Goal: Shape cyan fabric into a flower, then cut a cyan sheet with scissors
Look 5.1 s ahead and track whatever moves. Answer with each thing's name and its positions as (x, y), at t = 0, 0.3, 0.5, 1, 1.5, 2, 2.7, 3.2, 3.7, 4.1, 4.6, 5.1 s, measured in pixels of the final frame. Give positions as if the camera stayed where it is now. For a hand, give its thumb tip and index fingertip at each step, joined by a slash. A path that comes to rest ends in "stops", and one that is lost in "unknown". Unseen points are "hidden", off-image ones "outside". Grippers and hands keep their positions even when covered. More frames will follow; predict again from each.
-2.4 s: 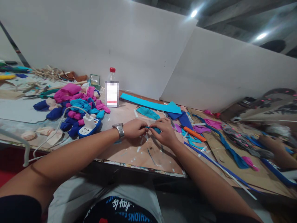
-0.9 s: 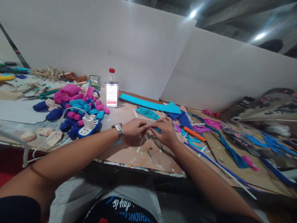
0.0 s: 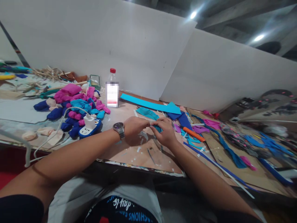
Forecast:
small cyan fabric piece: (157, 128) (156, 124) (153, 119) (153, 124) stops
left hand: (146, 132)/(148, 129) (145, 127)/(147, 124) (143, 125)/(145, 121) (149, 118)/(147, 125) (145, 122)/(147, 125) (147, 122)/(149, 122) (149, 121)/(147, 121) (148, 122)/(148, 122) (148, 121)/(149, 120) (150, 121)/(148, 121) (150, 121)/(147, 124) (148, 123)/(148, 122)
right hand: (151, 127)/(151, 126) (150, 123)/(149, 123) (148, 119)/(147, 120) (149, 122)/(148, 122) stops

